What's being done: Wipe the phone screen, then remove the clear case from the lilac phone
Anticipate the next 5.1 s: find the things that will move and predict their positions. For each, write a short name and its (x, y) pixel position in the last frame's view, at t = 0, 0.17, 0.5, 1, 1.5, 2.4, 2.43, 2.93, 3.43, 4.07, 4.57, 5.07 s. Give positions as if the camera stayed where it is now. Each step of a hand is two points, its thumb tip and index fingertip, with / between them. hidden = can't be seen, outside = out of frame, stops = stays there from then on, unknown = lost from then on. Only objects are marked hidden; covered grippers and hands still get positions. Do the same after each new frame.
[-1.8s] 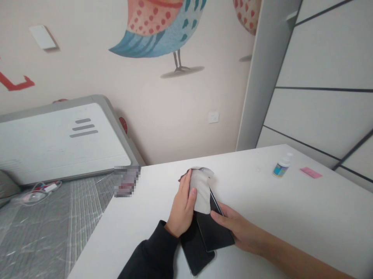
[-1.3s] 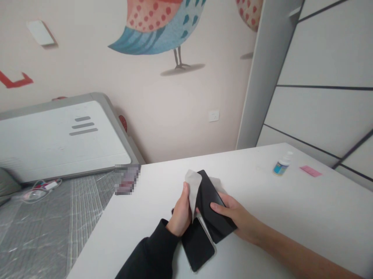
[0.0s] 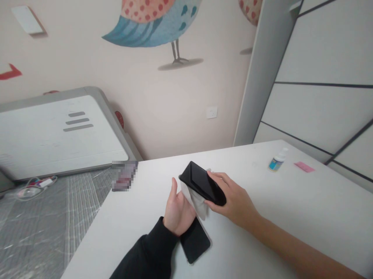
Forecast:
grey cleaning cloth: (197, 201) (197, 206) (200, 222) (199, 211) (200, 217) (177, 172) (182, 173) (213, 187) (188, 180) (168, 173) (169, 173) (176, 181)
white phone with black screen: (202, 184) (201, 186) (196, 195) (202, 184) (200, 190) (211, 191) (212, 193) (223, 200) (212, 183) (217, 203) (219, 203) (224, 208)
lilac phone: (195, 239) (195, 239) (195, 239) (195, 239) (195, 239) (195, 239) (195, 239) (195, 239) (195, 239) (195, 239) (195, 239) (154, 258)
clear phone case: (195, 241) (195, 241) (195, 241) (195, 241) (195, 241) (195, 241) (195, 241) (195, 241) (195, 241) (195, 241) (195, 241) (155, 259)
left hand: (177, 177)/(204, 176) (175, 176)/(205, 177) (191, 184)/(210, 188) (192, 184)/(210, 186) (190, 185)/(212, 188) (185, 186)/(185, 173) (188, 188)/(188, 174) (219, 219)/(225, 201) unknown
right hand: (208, 198)/(206, 173) (205, 201)/(204, 172) (202, 216)/(199, 182) (205, 199)/(206, 172) (203, 208)/(202, 175) (215, 182)/(196, 194) (215, 182)/(197, 195) (215, 185)/(210, 202) (214, 189)/(206, 188) (219, 215)/(226, 198) (216, 214)/(229, 197) (191, 237)/(195, 211)

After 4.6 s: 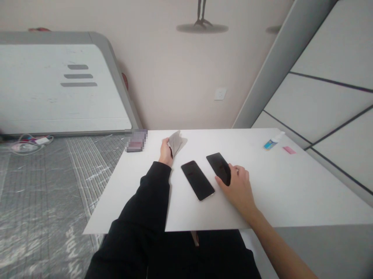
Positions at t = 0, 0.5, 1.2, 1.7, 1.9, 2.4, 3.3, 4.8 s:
grey cleaning cloth: (177, 143) (183, 150) stops
lilac phone: (198, 180) (197, 180) (206, 183) (207, 188) (205, 187) (215, 193) (214, 195) (220, 204)
clear phone case: (198, 181) (196, 181) (209, 184) (211, 188) (209, 188) (219, 194) (217, 194) (223, 203)
left hand: (169, 137)/(175, 137) (175, 137)/(173, 135) (197, 169)/(194, 180) (195, 172)/(197, 179) (194, 171)/(196, 180) (205, 193)/(207, 188) (203, 196)/(205, 191) (208, 184)/(205, 196)
right hand: (217, 175)/(228, 165) (199, 186)/(203, 170) (204, 195)/(215, 167) (205, 203)/(211, 170) (205, 202)/(210, 170) (223, 203)/(211, 175) (224, 205)/(208, 177) (228, 214)/(212, 183)

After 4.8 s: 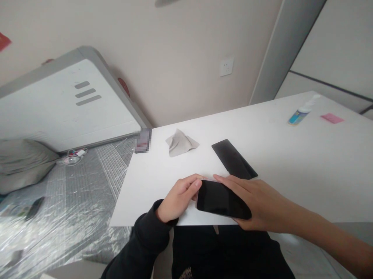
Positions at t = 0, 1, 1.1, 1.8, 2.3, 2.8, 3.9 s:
lilac phone: (223, 200) (223, 200) (224, 200) (229, 210) (228, 210) (230, 196) (223, 187)
clear phone case: (223, 201) (223, 201) (223, 201) (227, 211) (226, 210) (205, 202) (207, 191)
left hand: (203, 181)/(207, 191) (202, 193)/(207, 195) (203, 194)/(209, 196) (212, 219)/(220, 209) (211, 220)/(221, 210) (205, 198)/(215, 183) (226, 211)/(212, 177)
right hand: (237, 209)/(212, 178) (244, 204)/(210, 185) (243, 203)/(210, 186) (239, 195)/(218, 194) (241, 200)/(215, 194) (243, 193)/(216, 181) (221, 200)/(211, 178)

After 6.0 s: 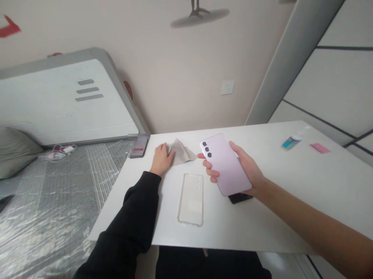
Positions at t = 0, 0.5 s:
lilac phone: (226, 164) (220, 172)
left hand: (174, 150)/(171, 144) (168, 144)/(168, 149)
right hand: (224, 143)/(201, 155) (216, 160)/(211, 165)

